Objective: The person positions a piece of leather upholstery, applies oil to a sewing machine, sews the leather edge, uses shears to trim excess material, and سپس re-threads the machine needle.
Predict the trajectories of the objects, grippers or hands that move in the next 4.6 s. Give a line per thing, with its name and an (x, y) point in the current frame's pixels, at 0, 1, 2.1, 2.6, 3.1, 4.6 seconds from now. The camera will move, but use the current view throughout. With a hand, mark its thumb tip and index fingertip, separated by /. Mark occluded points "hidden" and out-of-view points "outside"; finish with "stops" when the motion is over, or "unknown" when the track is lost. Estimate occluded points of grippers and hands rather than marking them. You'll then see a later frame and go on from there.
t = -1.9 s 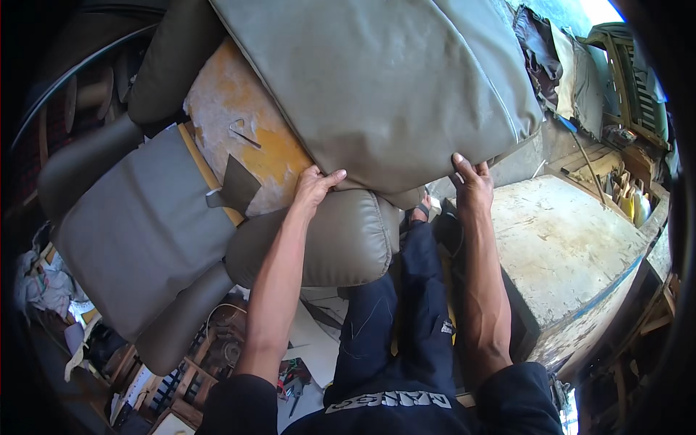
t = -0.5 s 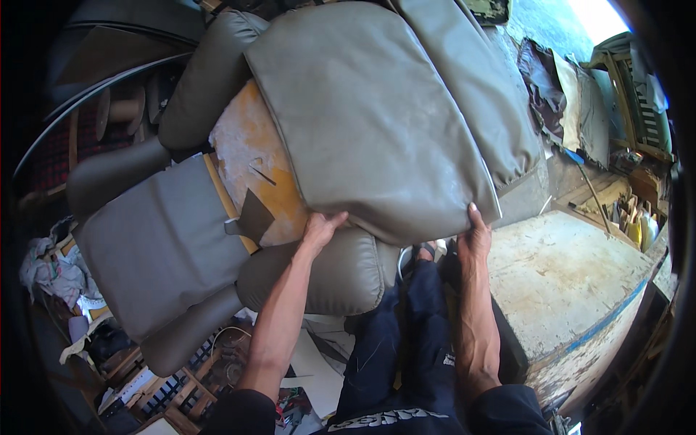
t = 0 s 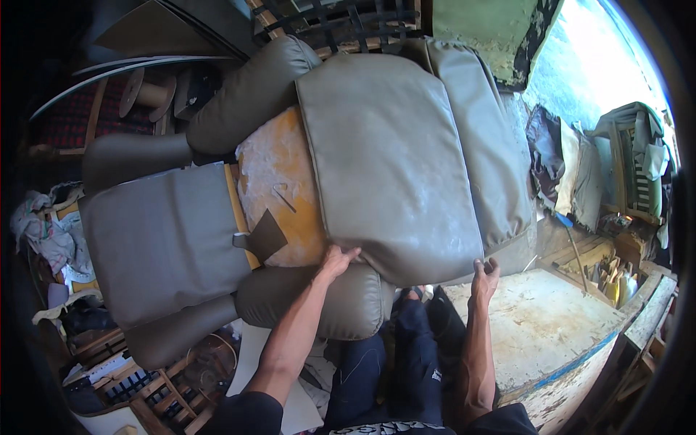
gray-brown leather upholstery panel: (386, 165) (407, 160) (390, 132) (398, 130) (395, 134) (394, 156)
left hand: (358, 250)/(347, 249) (352, 194)/(325, 185) (369, 158)/(351, 137) (368, 159)/(349, 138) (370, 162)/(351, 139) (367, 268)/(342, 258)
right hand: (477, 259)/(491, 258) (474, 165)/(485, 163) (340, 68)/(340, 55) (328, 113)/(321, 102) (330, 120)/(322, 104) (315, 120)/(312, 103)

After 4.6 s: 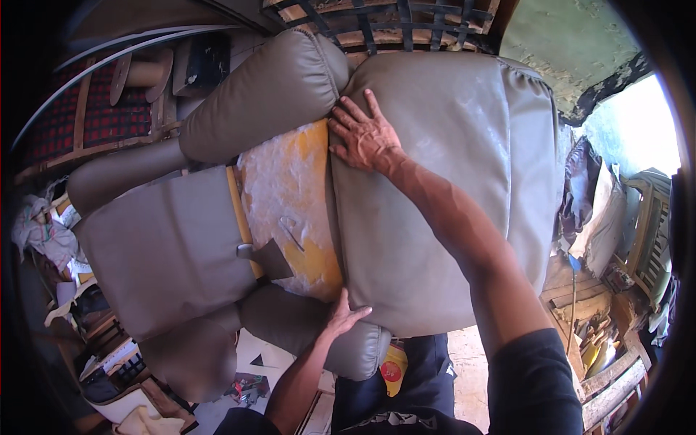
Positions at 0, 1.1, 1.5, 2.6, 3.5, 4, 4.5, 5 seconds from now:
left hand: (370, 307)/(347, 286) (370, 306)/(364, 292) (371, 298)/(360, 289) (381, 289)/(371, 268) (398, 119)/(393, 113) (366, 52)/(360, 52) (369, 54)/(361, 53) (343, 21)/(340, 24)
right hand: (333, 148)/(330, 119) (382, 323)/(373, 301) (386, 329)/(370, 302) (451, 321)/(453, 324) (403, 325)/(403, 323) (402, 329)/(403, 324) stops

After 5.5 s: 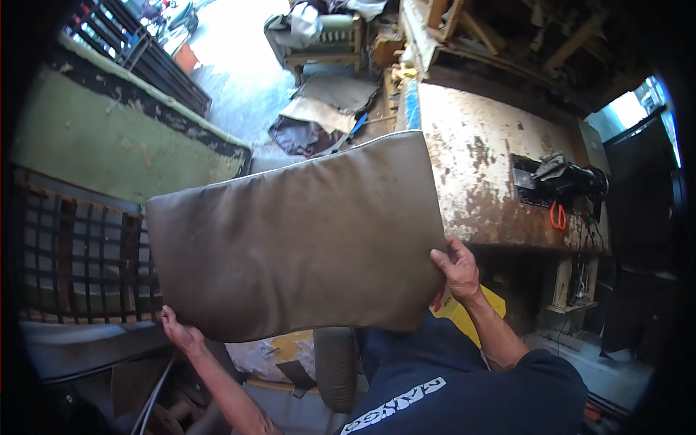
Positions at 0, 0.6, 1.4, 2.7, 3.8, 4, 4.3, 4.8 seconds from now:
gray-brown leather upholstery panel: (299, 241) (493, 203) (549, 234) (494, 214) (482, 213) stops
left hand: (164, 304)/(168, 300) (495, 127)/(481, 109) (563, 203)/(558, 196) (514, 205)/(520, 192) (522, 196)/(522, 182) stops
right hand: (431, 252)/(429, 241) (513, 232)/(520, 222) (548, 221)/(543, 210) (515, 212)/(511, 218) (521, 208)/(522, 216) stops

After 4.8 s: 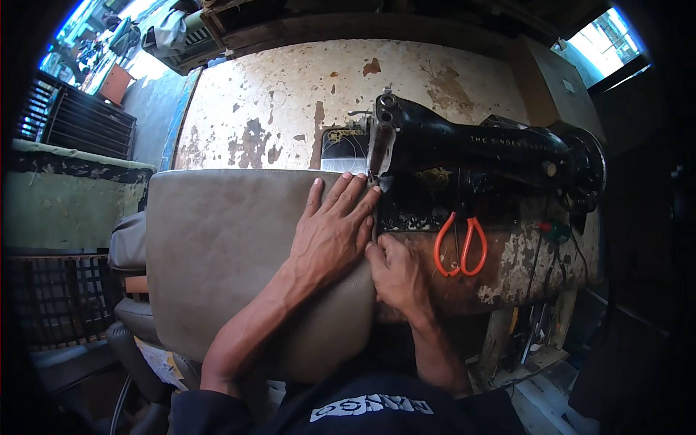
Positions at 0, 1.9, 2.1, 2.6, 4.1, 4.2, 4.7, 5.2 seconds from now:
gray-brown leather upholstery panel: (259, 264) (258, 278) (253, 277) (251, 279) (256, 275) (255, 273) (256, 270) (257, 268)
green oil bottle with red nozzle: (555, 231) (426, 208) (417, 196) (417, 208) (548, 256) stops
left hand: (367, 219)/(374, 188) (379, 254)/(377, 209) (379, 255)/(375, 211) (361, 236)/(365, 214) (363, 235)/(374, 189) (363, 231)/(374, 185) (362, 227)/(372, 181) (361, 226)/(373, 179)
right hand: (370, 243)/(377, 255) (421, 225)/(438, 206) (410, 208)/(427, 193) (412, 220)/(425, 205) (381, 119)/(383, 93) (382, 115)/(382, 91) (390, 127)/(384, 105) (398, 142)/(389, 114)

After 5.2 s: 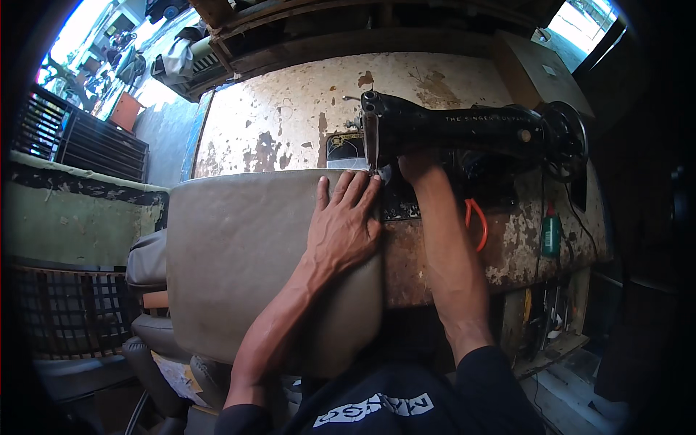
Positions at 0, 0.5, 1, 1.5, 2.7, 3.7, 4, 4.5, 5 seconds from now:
gray-brown leather upholstery panel: (272, 263) (273, 259) (274, 258) (289, 265) (287, 260) (285, 254) (281, 254) (270, 261) (271, 258)
left hand: (366, 220)/(374, 176) (366, 214)/(374, 172) (363, 214)/(372, 180) (352, 280)/(363, 249) (365, 241)/(370, 204) (365, 240)/(367, 199) (365, 243)/(369, 200) (378, 227)/(370, 183) (378, 228)/(371, 184)
right hand: (395, 144)/(385, 119) (397, 142)/(384, 119) (386, 156)/(389, 150) (376, 316)/(384, 305) (390, 314)/(375, 294) (386, 305)/(373, 285) (393, 298)/(379, 281) (386, 145)/(384, 140) (383, 115)/(375, 103)

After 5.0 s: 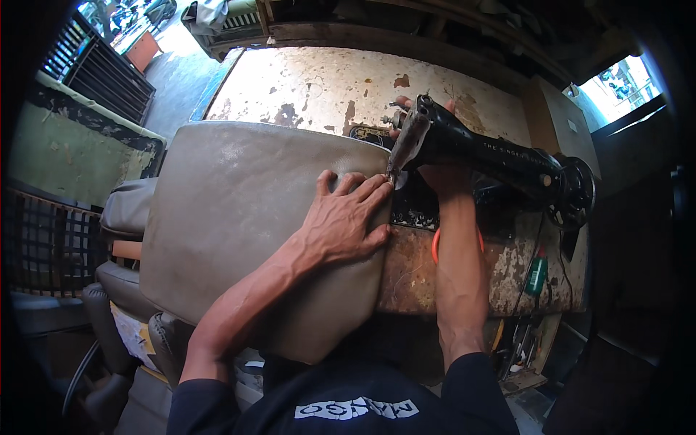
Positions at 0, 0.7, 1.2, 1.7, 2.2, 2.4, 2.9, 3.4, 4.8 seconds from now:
gray-brown leather upholstery panel: (266, 231) (268, 228) (269, 225) (271, 225) (268, 220) (266, 222) (270, 214) (277, 208) (272, 203)
right hand: (415, 120)/(409, 106) (395, 151)/(391, 138) (419, 133)/(424, 108) (399, 159)/(395, 138) (401, 148)/(399, 136) (391, 151)/(396, 138) (398, 143)/(400, 132) (393, 141)/(404, 141) (437, 140)/(422, 142)

